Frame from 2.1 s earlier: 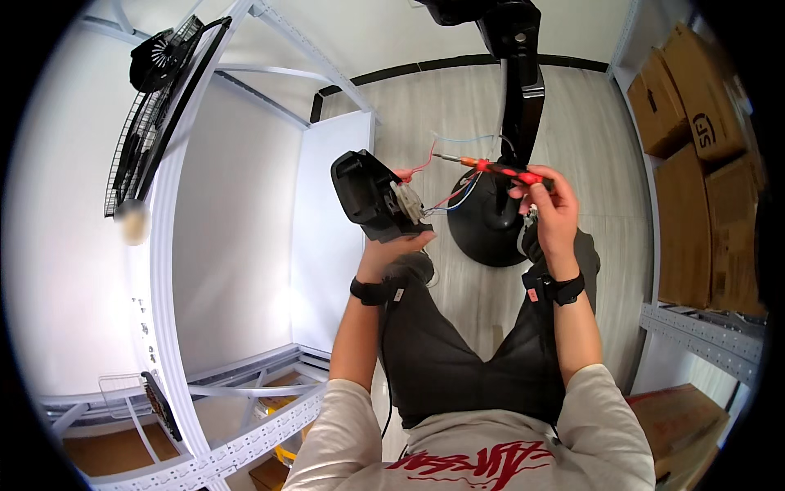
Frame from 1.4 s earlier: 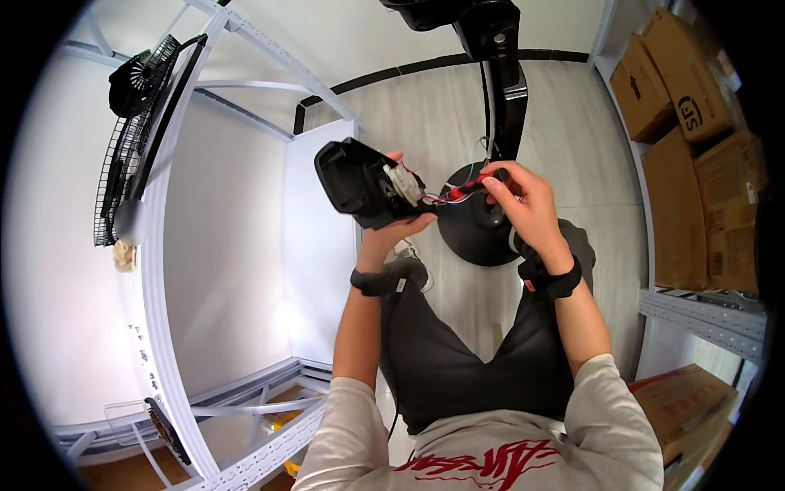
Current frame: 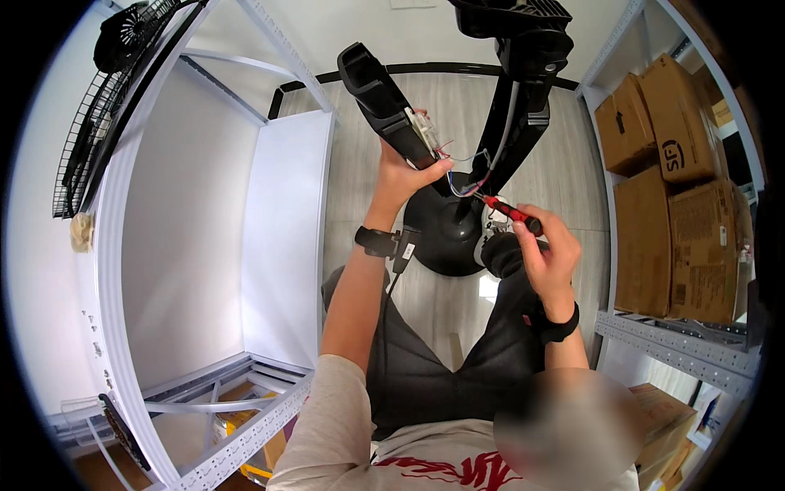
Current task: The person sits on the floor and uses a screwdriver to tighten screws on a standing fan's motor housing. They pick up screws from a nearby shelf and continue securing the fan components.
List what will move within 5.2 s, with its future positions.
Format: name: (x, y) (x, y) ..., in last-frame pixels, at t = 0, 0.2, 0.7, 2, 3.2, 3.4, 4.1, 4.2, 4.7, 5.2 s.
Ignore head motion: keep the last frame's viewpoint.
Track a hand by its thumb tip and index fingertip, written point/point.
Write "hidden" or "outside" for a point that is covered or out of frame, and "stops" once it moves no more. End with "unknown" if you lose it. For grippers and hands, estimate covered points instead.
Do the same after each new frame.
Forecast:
red and black screwdriver: (507, 210) (496, 179) (511, 188) (505, 190) (519, 198) (513, 212) (504, 189) (506, 181) (568, 216) (557, 125)
black fan switch housing cover: (388, 108) (389, 112) (442, 104) (454, 99) (463, 97) (465, 98) (471, 96) (476, 97) (431, 104) (423, 107)
left hand: (447, 164)/(416, 113) (448, 182)/(427, 127) (483, 180)/(450, 113) (484, 180)/(448, 107) (491, 178)/(450, 98) (490, 177)/(448, 99) (494, 174)/(451, 100) (494, 176)/(454, 100) (475, 187)/(460, 113) (474, 192)/(456, 105)
right hand: (516, 222)/(524, 209) (502, 192)/(509, 177) (516, 209)/(524, 190) (511, 199)/(517, 186) (526, 215)/(535, 199) (524, 230)/(532, 214) (502, 195)/(509, 181) (501, 187)/(508, 174) (606, 223)/(608, 216) (550, 118)/(540, 118)

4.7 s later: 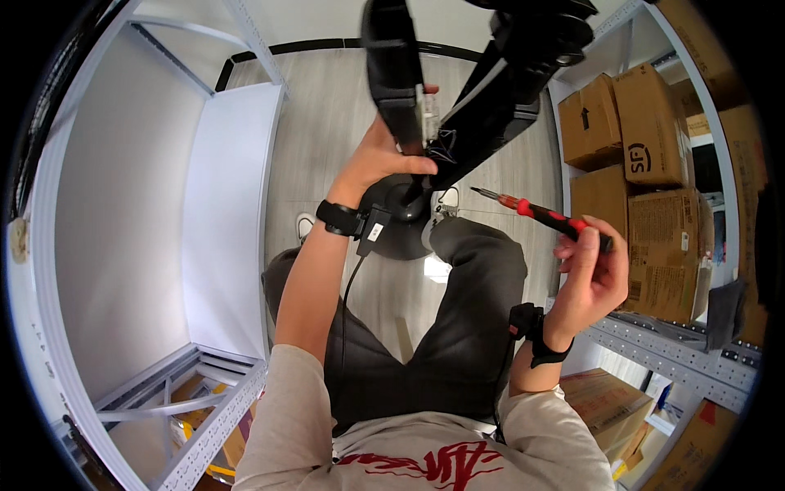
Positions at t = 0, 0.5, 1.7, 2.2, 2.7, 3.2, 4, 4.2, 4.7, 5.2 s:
red and black screwdriver: (542, 215) (530, 113) (450, 92) (448, 91) (446, 91) (444, 91) (528, 99) (532, 117) (520, 125) (519, 124)
black fan switch housing cover: (396, 76) (387, 78) (384, 73) (387, 78) (386, 74) (400, 73) (422, 89) (427, 87) (433, 93) (438, 106)
left hand: (437, 172)/(428, 89) (438, 179)/(425, 79) (439, 171)/(417, 72) (438, 176)/(425, 82) (441, 169)/(428, 83) (446, 163)/(436, 89) (452, 159)/(433, 86) (455, 159)/(437, 85) (454, 164)/(430, 83) (452, 177)/(428, 90)
right hand: (584, 228)/(586, 219) (525, 105)/(513, 103) (480, 46)/(463, 57) (506, 38)/(489, 47) (476, 42)/(455, 45) (454, 55)/(438, 53) (533, 85)/(516, 71) (518, 103)/(518, 66) (482, 131)/(503, 71) (481, 132)/(501, 72)

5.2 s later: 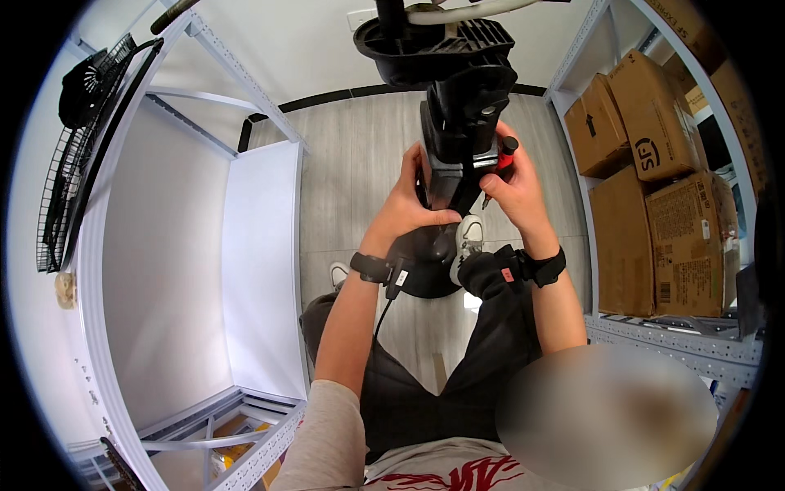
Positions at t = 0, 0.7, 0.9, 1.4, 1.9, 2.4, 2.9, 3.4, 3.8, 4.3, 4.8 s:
red and black screwdriver: (503, 163) (501, 165) (501, 164) (487, 195) (491, 169) (490, 174) (503, 178) (484, 157) (440, 160) (461, 169) (422, 207)
black fan switch housing cover: (435, 157) (437, 157) (438, 153) (438, 153) (437, 156) (440, 165) (434, 163) (399, 154) (354, 161) (358, 181) (337, 183)
black standing fan body: (469, 157) (469, 159) (470, 156) (466, 158) (463, 157) (463, 154) (449, 154) (434, 157) (387, 152) (379, 156) (355, 156)
left hand: (457, 222)/(425, 143) (469, 217)/(432, 141) (472, 213)/(435, 136) (472, 213)/(433, 129) (477, 209)/(413, 149) (465, 206)/(422, 173) (449, 216)/(428, 163) (417, 214)/(413, 163) (396, 200)/(395, 164) (395, 193)/(388, 157) (380, 190)/(371, 186)
right hand: (468, 180)/(479, 116) (467, 184)/(480, 113) (467, 178)/(481, 112) (461, 183)/(471, 103) (457, 165)/(465, 105) (456, 166)/(467, 108) (468, 158)/(488, 115) (443, 168)/(446, 144) (396, 179)/(424, 145) (439, 163)/(428, 153) (402, 217)/(413, 180)

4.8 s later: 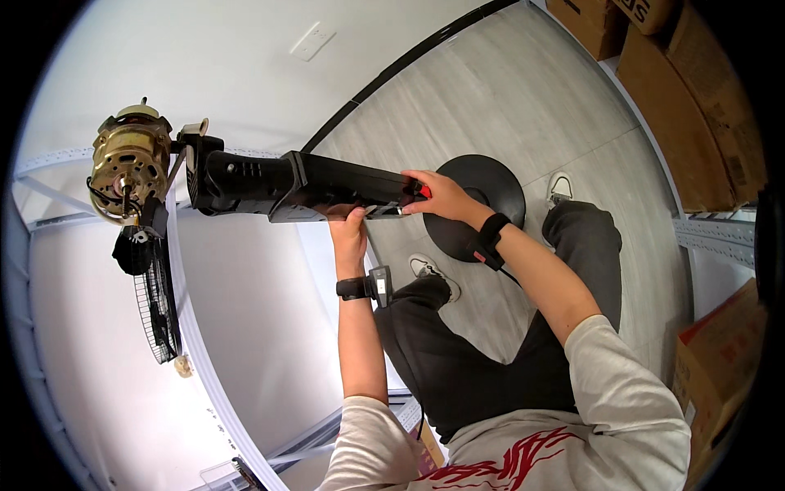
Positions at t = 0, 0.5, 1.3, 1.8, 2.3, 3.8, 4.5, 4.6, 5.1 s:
red and black screwdriver: (423, 191) (426, 190) (392, 165) (409, 150) (407, 175) (438, 180) (445, 184) stops
black fan switch housing cover: (331, 215) (342, 218) (328, 194) hidden hidden hidden hidden hidden hidden
black standing fan body: (334, 187) (334, 190) (332, 189) (351, 181) (344, 191) (375, 165) (363, 176) (362, 176) (364, 185)
left hand: (360, 206)/(357, 204) (372, 212)/(359, 194) (382, 198)/(356, 172) (383, 196)/(353, 169) (383, 200)/(355, 175) (413, 216)/(390, 187) (344, 192)/(313, 160) (340, 191)/(312, 164) (343, 198)/(314, 169)
right hand: (407, 210)/(404, 172) (411, 211)/(405, 179) (364, 186)/(364, 153) (372, 172)/(377, 145) (371, 185)/(373, 158) (417, 201)/(411, 169) (428, 205)/(423, 178) stops

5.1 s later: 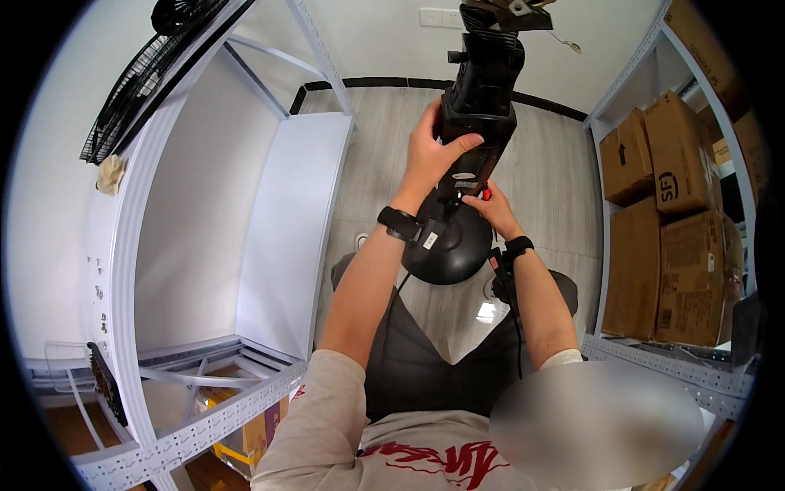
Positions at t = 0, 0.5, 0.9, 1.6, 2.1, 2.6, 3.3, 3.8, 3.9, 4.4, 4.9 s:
red and black screwdriver: (486, 194) (485, 196) (500, 177) (500, 177) (512, 183) (528, 188) (484, 235) (169, 275) (129, 293) (110, 277) (107, 250)
black standing fan body: (473, 145) (472, 144) (474, 145) (476, 146) (474, 147) (475, 143) (401, 211) stops
bunch of small screws: hidden hidden hidden hidden hidden hidden (97, 291) (97, 291) (97, 291) (97, 291) (101, 261)
left hand: (482, 140)/(457, 101) (462, 198)/(450, 162) (460, 194)/(449, 166) (462, 173)/(451, 143) (462, 176)/(452, 144) (466, 177)/(445, 127) (409, 165)/(369, 117) (179, 235)/(180, 219) (176, 253)/(177, 238) (179, 279)/(177, 263) (162, 276)/(166, 254)
right hand: (465, 200)/(469, 181) (467, 197)/(472, 176) (479, 172)/(482, 152) (482, 169)/(483, 150) (498, 164)/(500, 144) (522, 160)/(520, 142) (497, 216)/(480, 205) (190, 289)/(174, 274) (143, 303)/(131, 287) (116, 285)/(109, 271) (110, 259)/(108, 245)

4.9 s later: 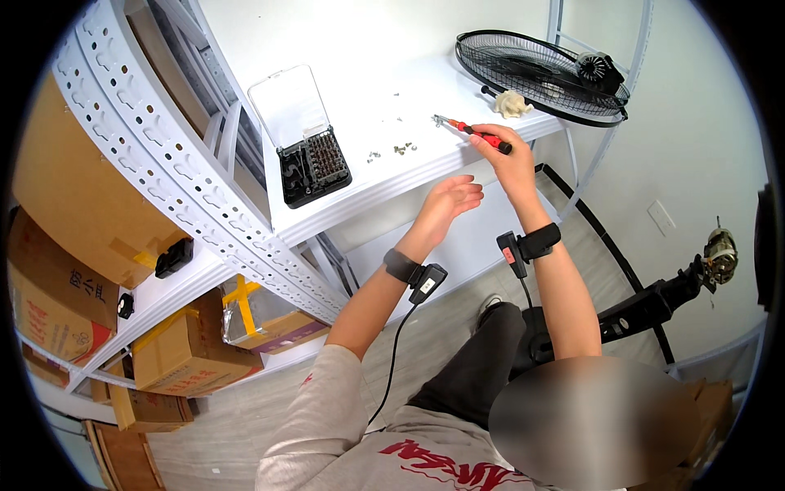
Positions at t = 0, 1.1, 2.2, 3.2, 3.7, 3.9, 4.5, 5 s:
red and black screwdriver: (476, 133) (519, 152) (515, 156) (485, 134) (453, 129) (505, 151) (604, 303) (608, 368)
bunch of small screws: (438, 120) (436, 121) (469, 179) (458, 198) (452, 207) (463, 205) hidden hidden
single small screw: (438, 122) (438, 122) (438, 122) (447, 123) (413, 121) (457, 129) (578, 272) (606, 334)
left hand: (469, 190)/(472, 180) (467, 177)/(471, 170) (459, 170)/(474, 165) (467, 194)/(474, 191) (457, 195)/(464, 198) (454, 183)/(475, 195) (577, 256)/(583, 263) (590, 320)/(589, 326)
right hand: (474, 140)/(476, 130) (521, 159)/(520, 150) (519, 158)/(519, 151) (483, 137)/(486, 129) (453, 135)/(456, 126) (509, 155)/(511, 147) (606, 303)/(606, 301) (613, 370)/(611, 366)

